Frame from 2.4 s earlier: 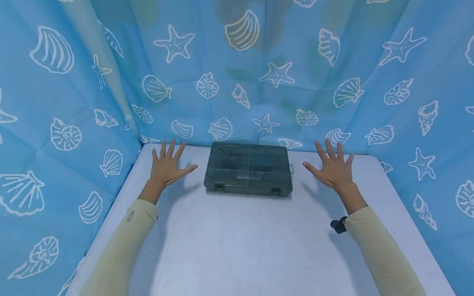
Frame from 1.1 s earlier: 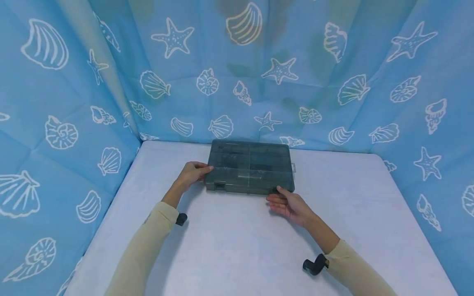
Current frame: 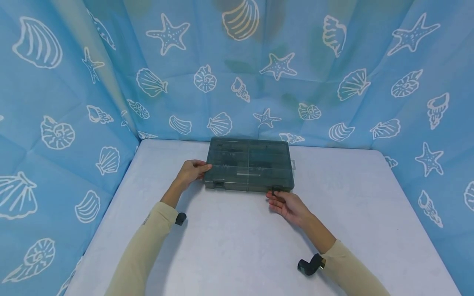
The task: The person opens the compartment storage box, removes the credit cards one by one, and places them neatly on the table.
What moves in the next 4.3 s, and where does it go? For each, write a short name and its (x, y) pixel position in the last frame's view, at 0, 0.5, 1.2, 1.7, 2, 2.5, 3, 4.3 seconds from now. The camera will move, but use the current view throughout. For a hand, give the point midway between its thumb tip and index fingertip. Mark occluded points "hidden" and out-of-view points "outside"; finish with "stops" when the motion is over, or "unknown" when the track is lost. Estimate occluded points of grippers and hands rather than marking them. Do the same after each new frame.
left hand: (214, 164) (214, 164) (214, 164) (214, 165) (214, 165) (214, 164) (214, 166) (206, 133)
right hand: (275, 191) (261, 190) (219, 182) (219, 187) (219, 189) (284, 167) (292, 174) (309, 136)

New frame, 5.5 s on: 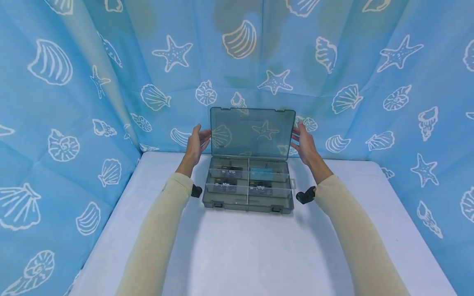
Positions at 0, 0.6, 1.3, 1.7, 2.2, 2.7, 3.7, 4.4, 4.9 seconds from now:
teal card: (261, 173) (261, 173) (261, 173) (261, 173) (261, 172) (260, 172) (259, 168) (295, 165) (301, 175)
left hand: (211, 128) (208, 143) (209, 167) (211, 173) stops
right hand: (297, 126) (289, 138) (274, 163) (274, 160) (274, 159) (275, 162) (271, 162) (307, 160) (313, 170)

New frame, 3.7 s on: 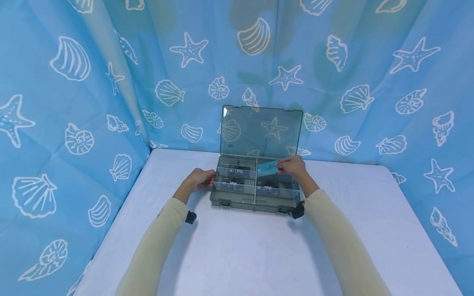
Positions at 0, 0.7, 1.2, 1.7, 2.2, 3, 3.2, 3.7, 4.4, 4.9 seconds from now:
teal card: (268, 169) (304, 166) (310, 176) stops
black VIP card: (267, 188) (267, 188) (267, 188) (267, 188) (267, 188) (267, 188) (267, 188) (268, 186) (273, 179) (299, 174)
right hand: (279, 163) (316, 162) (321, 172) (318, 176) (316, 175) (285, 169) (281, 175) (282, 177) (286, 174) (313, 170)

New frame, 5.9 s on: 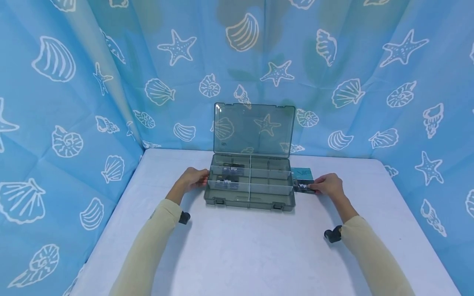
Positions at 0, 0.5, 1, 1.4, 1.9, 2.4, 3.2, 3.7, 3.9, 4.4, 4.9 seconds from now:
right hand: (313, 183) (312, 183) (312, 183) (311, 172) (312, 173) (312, 175) (306, 180) (285, 150) (265, 150) (242, 157) (238, 151)

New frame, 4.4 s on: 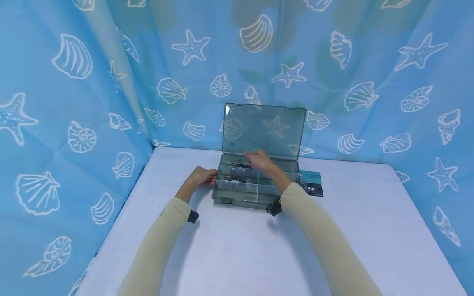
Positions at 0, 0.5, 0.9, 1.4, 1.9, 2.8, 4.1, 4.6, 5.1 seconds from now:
black VIP card: (241, 169) (241, 170) (234, 168) (234, 165) (233, 163) (274, 165) (315, 203) stops
right hand: (251, 157) (247, 152) (246, 153) (246, 154) (243, 160) (287, 161) (324, 201) (325, 203) (324, 194)

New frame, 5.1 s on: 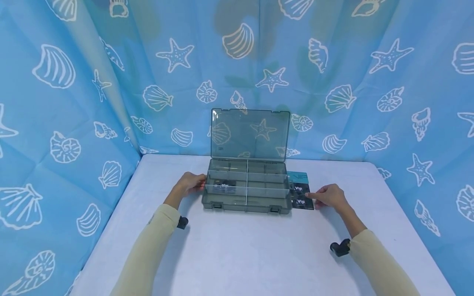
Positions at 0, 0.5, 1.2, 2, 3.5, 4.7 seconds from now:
black VIP card: (224, 186) (224, 186) (225, 186) (220, 180) (300, 194) (303, 218)
right hand: (311, 193) (261, 167) (231, 174) (231, 176) (314, 189) (316, 212)

